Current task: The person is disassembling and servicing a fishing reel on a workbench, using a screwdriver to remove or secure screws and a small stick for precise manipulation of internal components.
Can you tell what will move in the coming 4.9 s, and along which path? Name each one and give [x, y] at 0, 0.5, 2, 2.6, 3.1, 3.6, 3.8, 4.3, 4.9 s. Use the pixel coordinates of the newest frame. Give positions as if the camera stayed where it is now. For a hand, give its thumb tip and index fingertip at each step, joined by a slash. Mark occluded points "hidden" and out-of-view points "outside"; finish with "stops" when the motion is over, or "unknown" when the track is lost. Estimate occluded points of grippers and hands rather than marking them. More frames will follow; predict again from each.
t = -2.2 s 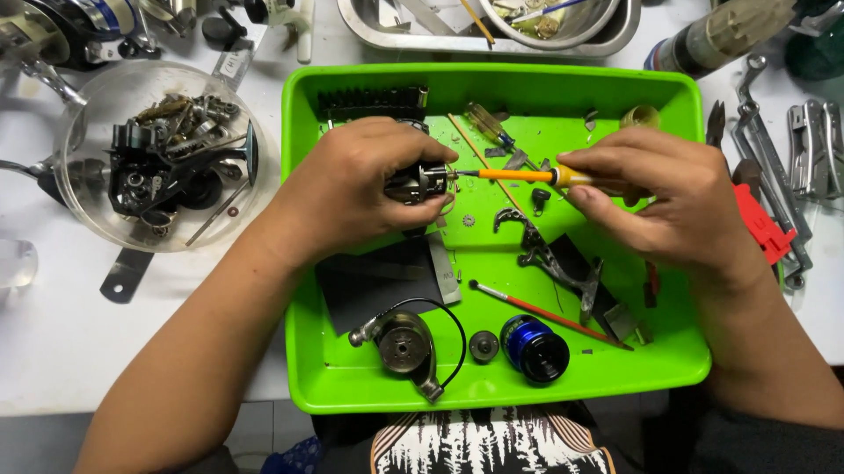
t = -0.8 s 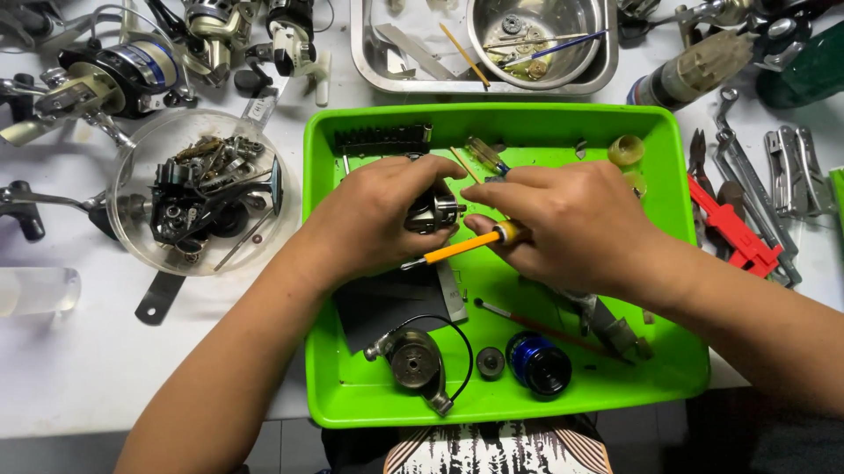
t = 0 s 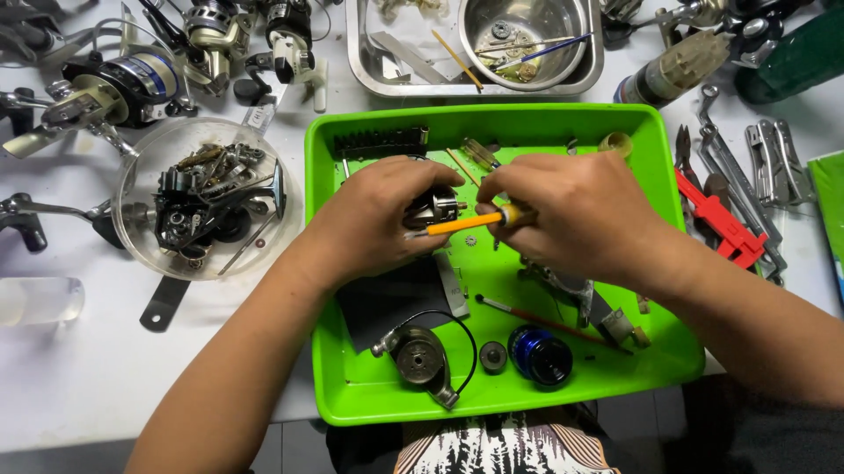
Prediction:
orange screwdriver with yellow handle: [504, 216] [512, 186] [581, 163] [546, 183] [542, 188] stops
dark fishing reel body: [429, 209] [399, 162] [418, 179] [425, 182] [425, 186] stops
tiny dark screw: [496, 245] hidden [478, 281] stops
left hand: [444, 240]/[455, 190] [440, 170]/[428, 143] [443, 200]/[445, 160] [436, 198]/[448, 155] [434, 198]/[450, 158] [431, 198]/[449, 164] [432, 200]/[448, 165] [432, 200]/[449, 164] [436, 206]/[450, 165]
right hand: [511, 218]/[491, 202] [534, 198]/[490, 181] [573, 200]/[566, 138] [551, 203]/[549, 171] [549, 205]/[545, 175] [548, 205]/[545, 177] [547, 204]/[545, 176] [547, 206]/[544, 177] [547, 207]/[540, 181]

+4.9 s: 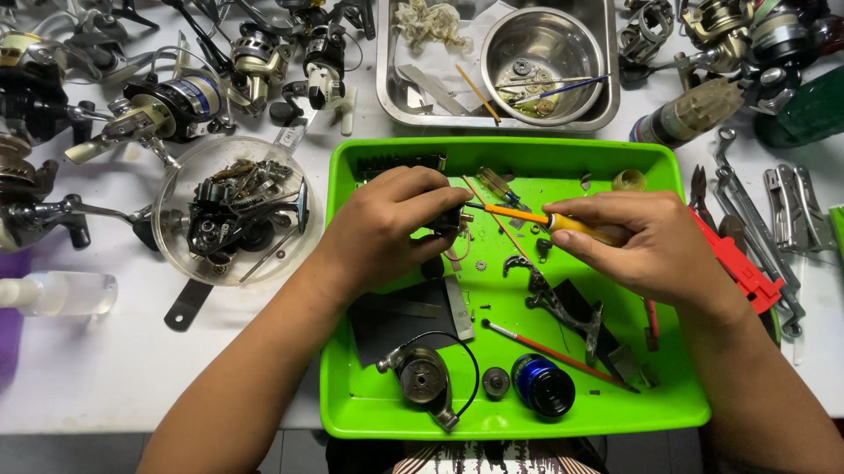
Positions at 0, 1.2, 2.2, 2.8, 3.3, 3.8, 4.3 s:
left hand: [448, 231]/[464, 195] [452, 242]/[457, 212] [449, 253]/[457, 212] [450, 258]/[454, 215] stops
right hand: [556, 240]/[550, 214] [546, 252]/[547, 226] [558, 238]/[558, 226] [552, 242]/[556, 221] [559, 244]/[558, 221] [553, 252]/[548, 222] [559, 244]/[556, 232]

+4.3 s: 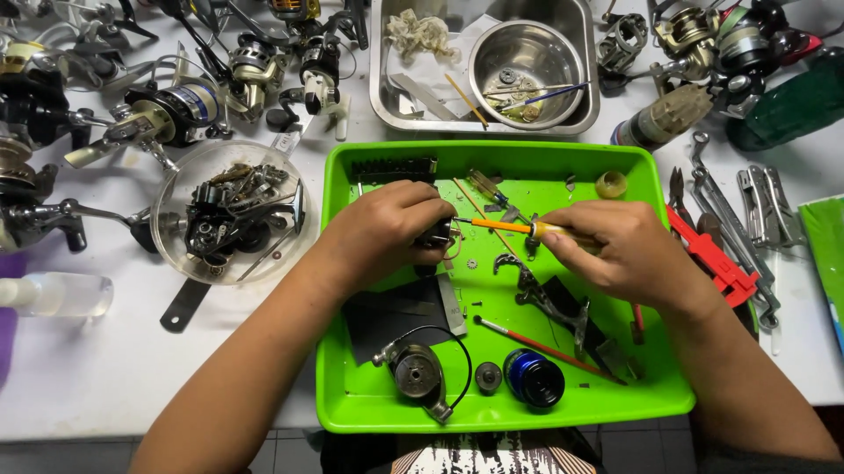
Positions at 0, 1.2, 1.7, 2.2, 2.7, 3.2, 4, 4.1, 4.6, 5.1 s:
right hand: [546, 239]/[544, 229] [539, 242]/[536, 228] [539, 249]/[541, 215] [547, 238]/[544, 227] [549, 239]/[539, 216] [544, 248]/[537, 214] [551, 245]/[540, 199] [551, 238]/[536, 206] [546, 245]/[538, 198] [553, 229]/[542, 211]

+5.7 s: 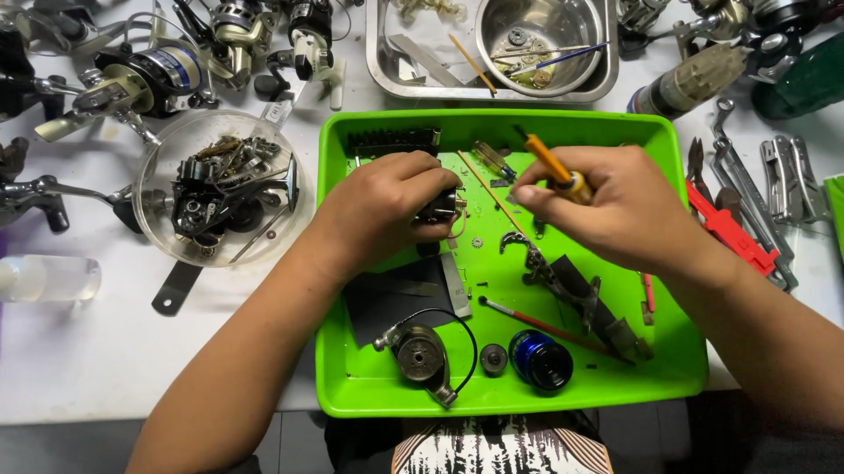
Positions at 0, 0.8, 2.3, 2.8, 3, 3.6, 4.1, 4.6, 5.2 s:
orange screwdriver with yellow handle: [567, 179] [489, 176] [507, 174] [536, 156] [564, 140] [581, 127] [583, 127] [590, 123] [592, 123]
dark fishing reel body: [437, 205] [438, 206] [432, 189] [429, 182] [426, 181] [429, 170] [433, 171] [410, 148] [418, 176]
small metal retaining ring: hidden hidden hidden [478, 164] [494, 158] [516, 153] [517, 154] [521, 145] [523, 143]
left hand: [446, 235]/[448, 185] [457, 227]/[439, 195] [454, 202]/[453, 163] [453, 192]/[453, 154] [458, 189]/[451, 146] [462, 182]/[458, 136] [462, 198]/[455, 144] [445, 174]/[413, 116] [449, 216]/[442, 151]
right hand: [521, 196]/[521, 202] [467, 194]/[471, 191] [452, 209]/[464, 136] [477, 192]/[476, 150] [504, 180]/[492, 142] [541, 167]/[510, 137] [543, 166]/[515, 136] [538, 162]/[522, 123] [537, 160]/[525, 122]

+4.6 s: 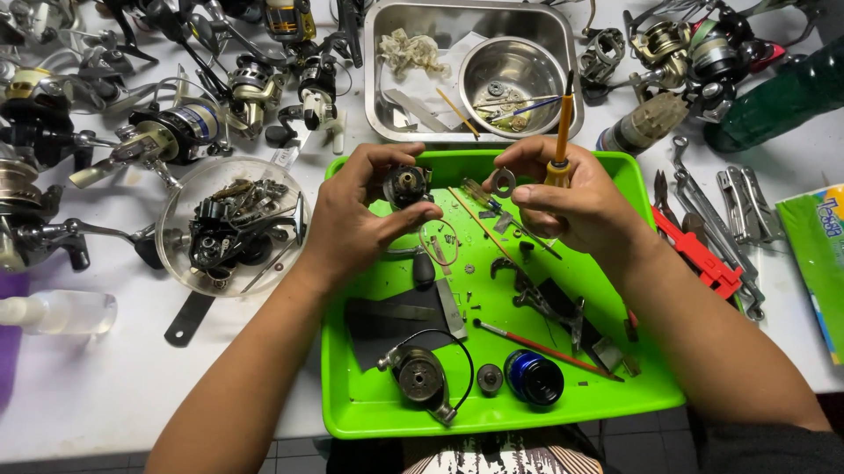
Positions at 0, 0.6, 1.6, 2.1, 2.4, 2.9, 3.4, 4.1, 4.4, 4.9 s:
orange screwdriver with yellow handle: [559, 162] [561, 161] [559, 163] [567, 163] [592, 143] [610, 129] [605, 133] [580, 146] [577, 148] [574, 160]
dark fishing reel body: [406, 186] [413, 210] [388, 287] [386, 293] [387, 283] stops
small metal retaining ring: [502, 182] [504, 180] [504, 182] [509, 179] [531, 152] [548, 133] [541, 134] [517, 150] [515, 152] hidden
dirty white rag: [411, 53] [411, 53] [411, 53] [411, 53] [411, 53] [439, 31] outside [489, 93] [525, 121] [505, 153]
left hand: [437, 208]/[408, 160] [441, 244]/[433, 188] [413, 327]/[414, 281] [395, 319]/[402, 260] [410, 107]/[425, 65] [407, 34]/[416, 38] outside [412, 67]/[440, 78] [476, 129]/[481, 114] [499, 155]/[490, 143]
right hand: [517, 195]/[502, 163] [517, 194]/[504, 162] [517, 196]/[503, 164] [523, 190]/[510, 159] [544, 168]/[532, 140] [563, 145]/[550, 117] [556, 149]/[545, 122] [531, 169]/[522, 134] [526, 171]/[521, 135] [515, 187]/[522, 153]

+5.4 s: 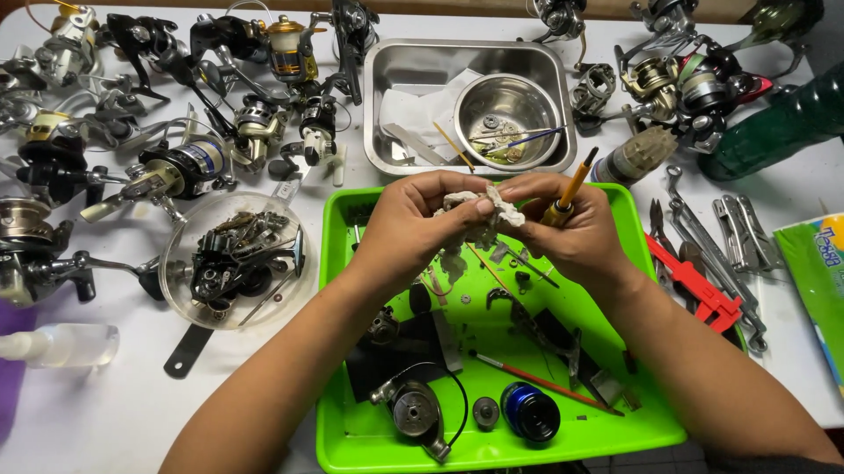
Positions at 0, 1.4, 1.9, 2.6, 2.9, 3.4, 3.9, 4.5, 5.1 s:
orange screwdriver with yellow handle: [563, 205] [543, 206] [547, 211] [550, 213] [560, 207] [552, 205] [566, 206] [548, 198] [556, 213]
dirty white rag: [477, 217] [480, 213] [481, 218] [477, 214] [475, 216] [473, 211] [469, 213] [458, 212] [466, 214]
left hand: [494, 206]/[491, 186] [478, 215]/[490, 198] [484, 221]/[494, 203] [478, 219]/[487, 200] [483, 220]/[495, 201] [479, 208]/[484, 193] [482, 214]/[489, 199] [472, 203]/[476, 194] [482, 215]/[491, 198]
right hand: [504, 225]/[509, 198] [501, 208]/[500, 209] [503, 213]/[506, 213] [501, 210]/[500, 212] [504, 205]/[504, 206] [504, 210]/[503, 197] [505, 208]/[506, 196] [500, 207]/[495, 193] [505, 202]/[501, 198]

